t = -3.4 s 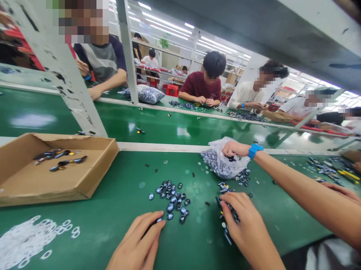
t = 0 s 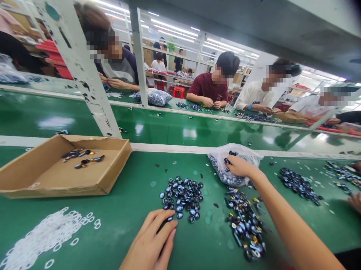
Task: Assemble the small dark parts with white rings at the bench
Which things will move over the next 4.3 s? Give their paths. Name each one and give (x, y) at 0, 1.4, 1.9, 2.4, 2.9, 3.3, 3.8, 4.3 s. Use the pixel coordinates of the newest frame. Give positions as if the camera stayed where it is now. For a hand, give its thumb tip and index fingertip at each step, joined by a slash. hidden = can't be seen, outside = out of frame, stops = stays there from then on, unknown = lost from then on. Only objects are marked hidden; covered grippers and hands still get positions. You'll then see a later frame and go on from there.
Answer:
left hand: (171, 231)/(179, 226) (163, 219)/(162, 198) (163, 221)/(165, 202) (165, 223)/(166, 205) (165, 222)/(167, 206) (164, 221)/(165, 202) stops
right hand: (220, 162)/(221, 160) (194, 183)/(190, 179) (218, 163)/(221, 162) (222, 154)/(226, 159) unknown

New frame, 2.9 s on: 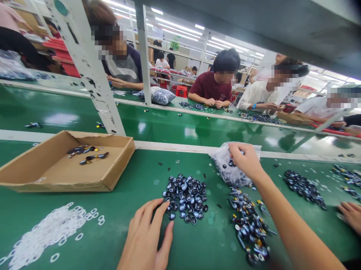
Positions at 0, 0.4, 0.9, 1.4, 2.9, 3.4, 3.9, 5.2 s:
clear plastic bag of dark caps: (234, 164) (234, 164) (234, 164) (234, 164) (241, 149) (247, 138) (252, 146) (79, 108)

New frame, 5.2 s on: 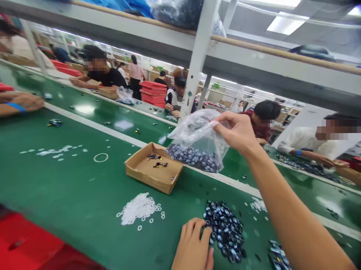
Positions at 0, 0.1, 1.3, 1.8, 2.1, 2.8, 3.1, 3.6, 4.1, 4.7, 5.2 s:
clear plastic bag of dark caps: (197, 143) (168, 135) (155, 125) (220, 150) (199, 158) (185, 157) (186, 156) (175, 150) (171, 160) (174, 164) (171, 164)
shallow cardboard tray: (155, 168) (155, 168) (155, 168) (155, 168) (155, 168) (141, 163) (132, 160) (102, 165) (111, 160) stops
right hand: (213, 124)/(212, 126) (182, 115)/(182, 117) (186, 91)/(182, 90) (230, 126)/(228, 128) (206, 135)/(208, 138) (192, 133)/(195, 136) (194, 132)/(197, 135) (183, 125)/(187, 129) (176, 143)/(180, 145) (190, 168)/(192, 165) (172, 170)/(174, 161)

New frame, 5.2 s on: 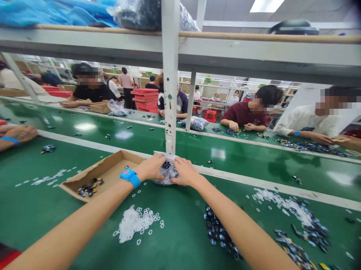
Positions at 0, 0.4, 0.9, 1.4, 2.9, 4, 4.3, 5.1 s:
dark stemmed part with yellow tab: hidden hidden hidden hidden (245, 260) (232, 259) (229, 259) outside
small white ring: hidden hidden hidden hidden (238, 259) hidden hidden outside
left hand: (168, 170)/(170, 162) (171, 170)/(173, 163) (234, 214)/(233, 202) (217, 226)/(223, 202) unknown
right hand: (168, 176)/(169, 166) (191, 189)/(188, 172) (306, 263)/(298, 251) (291, 269)/(295, 246) (241, 264)/(234, 257) unknown

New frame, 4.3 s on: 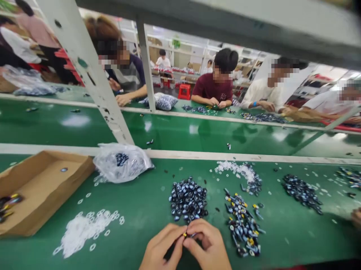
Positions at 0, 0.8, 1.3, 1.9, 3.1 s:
dark stemmed part with yellow tab: (187, 235) (183, 249) (184, 248) (185, 250) (190, 264)
small white ring: hidden (183, 246) (183, 245) (184, 247) (188, 261)
left hand: (184, 242)/(190, 235) (183, 242)/(183, 249) (183, 244)/(184, 248) (180, 251)/(189, 248) (119, 236)/(123, 238)
right hand: (185, 243)/(185, 238) (186, 250)/(183, 245) (186, 250)/(183, 249) (188, 247)/(187, 252) (191, 259)/(194, 268)

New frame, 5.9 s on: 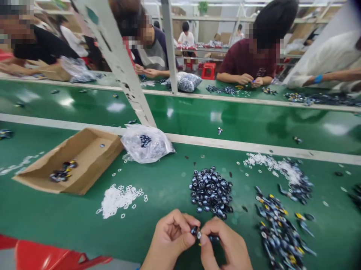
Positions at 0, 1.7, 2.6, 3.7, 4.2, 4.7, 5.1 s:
dark stemmed part with yellow tab: hidden (197, 227) (199, 230) (198, 237) (201, 240) (199, 228) (202, 205)
dark oval cap: (194, 230) (195, 225) (198, 227) (197, 231) (199, 233) (195, 221) (198, 201)
left hand: (194, 235)/(187, 232) (194, 224)/(188, 224) (198, 230)/(193, 225) (198, 236)/(192, 232) (201, 237)/(195, 235) unknown

